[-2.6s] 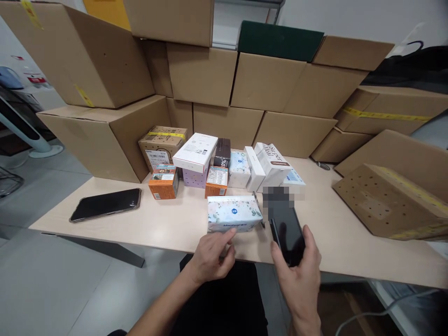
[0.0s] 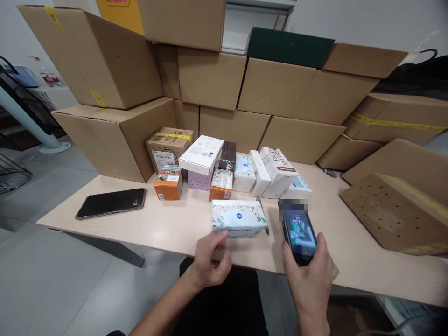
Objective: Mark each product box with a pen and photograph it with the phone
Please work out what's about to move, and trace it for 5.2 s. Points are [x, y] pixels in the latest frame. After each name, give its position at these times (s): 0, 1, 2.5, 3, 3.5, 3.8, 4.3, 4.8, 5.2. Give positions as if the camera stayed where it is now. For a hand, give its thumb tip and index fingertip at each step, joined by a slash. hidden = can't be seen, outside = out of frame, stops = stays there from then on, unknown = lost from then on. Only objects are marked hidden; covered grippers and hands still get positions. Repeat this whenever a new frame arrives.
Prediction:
white and blue floral tissue pack: [239, 217] [237, 217] [320, 192] stops
dotted cardboard box with yellow tape: [395, 214] [395, 214] hidden hidden [331, 209] [240, 232] [240, 228] [237, 235] [240, 234]
left hand: [225, 251]/[227, 231] [217, 231]/[219, 220] [219, 230]/[217, 215] [219, 231]/[218, 216] [209, 229]/[206, 217] [164, 229]/[174, 215] [171, 238]/[184, 217] [183, 266]/[182, 244] [196, 265]/[181, 233]
right hand: [285, 243]/[319, 231] [250, 232]/[258, 199] unknown

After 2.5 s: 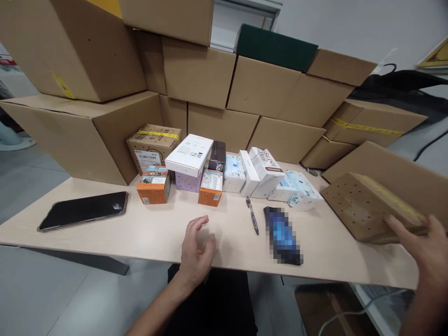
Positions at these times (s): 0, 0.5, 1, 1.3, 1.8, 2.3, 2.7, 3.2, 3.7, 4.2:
dotted cardboard box with yellow tape: hidden hidden [319, 211] [232, 242] [233, 240] [230, 244] [233, 241] [240, 229] [242, 230] [235, 234]
left hand: [209, 235]/[207, 219] [209, 236]/[208, 220] [198, 234]/[195, 222] [148, 239]/[160, 222] [156, 250]/[171, 224] [171, 279]/[170, 254] [185, 275]/[168, 242] [185, 264]/[185, 233] [186, 266]/[182, 235] [178, 271]/[174, 263]

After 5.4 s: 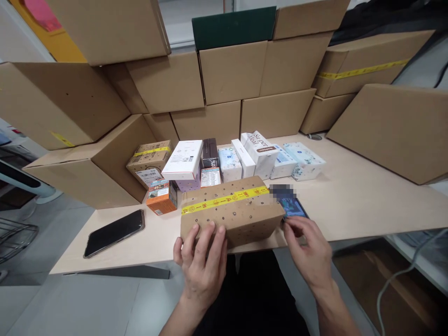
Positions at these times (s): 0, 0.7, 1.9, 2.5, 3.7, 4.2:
dotted cardboard box with yellow tape: [232, 214] [220, 212] [219, 213] [218, 213] [222, 211] [223, 211]
left hand: [217, 240]/[223, 229] [208, 240]/[213, 228] [223, 235]/[221, 221] [225, 232]/[220, 221] [223, 230]/[221, 216] [224, 231]/[222, 216]
right hand: [287, 227]/[285, 222] [266, 208]/[265, 208] [250, 199]/[249, 207] [247, 200]/[249, 210] [268, 208]/[264, 204] [278, 220]/[301, 202]

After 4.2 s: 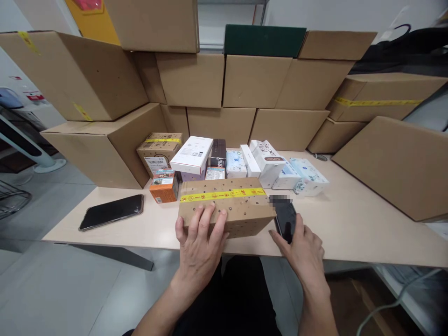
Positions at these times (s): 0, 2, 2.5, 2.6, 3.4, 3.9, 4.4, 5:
rugged black phone: [286, 219] [263, 238] [262, 234] [261, 235] [310, 225] [292, 221] [296, 222] [296, 222]
dotted cardboard box with yellow tape: [225, 207] [216, 213] [216, 213] [216, 213] [216, 213] [226, 209] [228, 214] [294, 236]
left hand: [223, 227]/[224, 212] [243, 249]/[241, 216] [243, 251]/[238, 216] [243, 252]/[237, 215] [200, 243]/[203, 232] [193, 220]/[194, 206] [187, 228]/[190, 216] [181, 251]/[175, 224]

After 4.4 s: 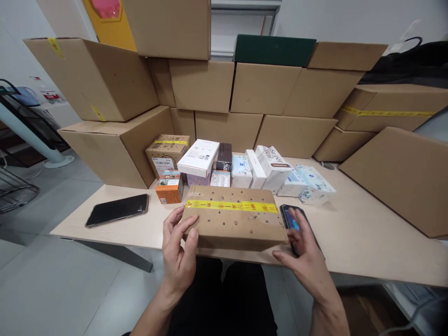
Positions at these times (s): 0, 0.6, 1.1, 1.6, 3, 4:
white and blue floral tissue pack: [316, 185] [316, 185] [316, 185] [316, 185] [234, 216] [241, 217]
dotted cardboard box with yellow tape: [234, 218] [302, 245] [398, 195] [375, 189] stops
left hand: [192, 230]/[196, 218] [188, 253]/[183, 226] [223, 228]/[225, 218] [225, 230]/[229, 222] [199, 218]/[203, 206] [205, 219]/[205, 212]
right hand: [273, 245]/[294, 210] [306, 298]/[358, 239] [372, 207]/outside unknown

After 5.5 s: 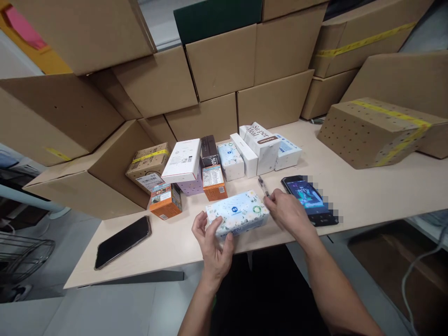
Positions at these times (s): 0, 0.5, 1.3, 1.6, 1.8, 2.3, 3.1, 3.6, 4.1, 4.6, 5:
white and blue floral tissue pack: [237, 216] [233, 215] [231, 214] [230, 213] [230, 213] [236, 213] [235, 209] [234, 213] [215, 218] stops
black and clear pen: [265, 190] [262, 189] [257, 191] [256, 191] [256, 191] [295, 175] [267, 195] stops
rugged black phone: [310, 200] [310, 200] [310, 200] [310, 200] [310, 200] [310, 200] [301, 195] [300, 201] [253, 228] stops
left hand: [228, 233]/[221, 219] [220, 234]/[220, 219] [221, 233]/[221, 219] [221, 233]/[221, 219] [222, 233]/[221, 220] [227, 231]/[221, 219] [224, 230]/[214, 217] [228, 235]/[225, 220] [225, 247]/[214, 228] [233, 249]/[214, 218] [242, 252]/[225, 221]
right hand: [267, 196]/[272, 201] [248, 190]/[244, 195] [241, 193]/[240, 202] [241, 193]/[239, 202] [242, 193]/[240, 203] [271, 180]/[267, 184] [289, 204]/[313, 185] [293, 211]/[313, 193] [254, 247]/[270, 225] [256, 253]/[271, 231] [255, 250]/[273, 227]

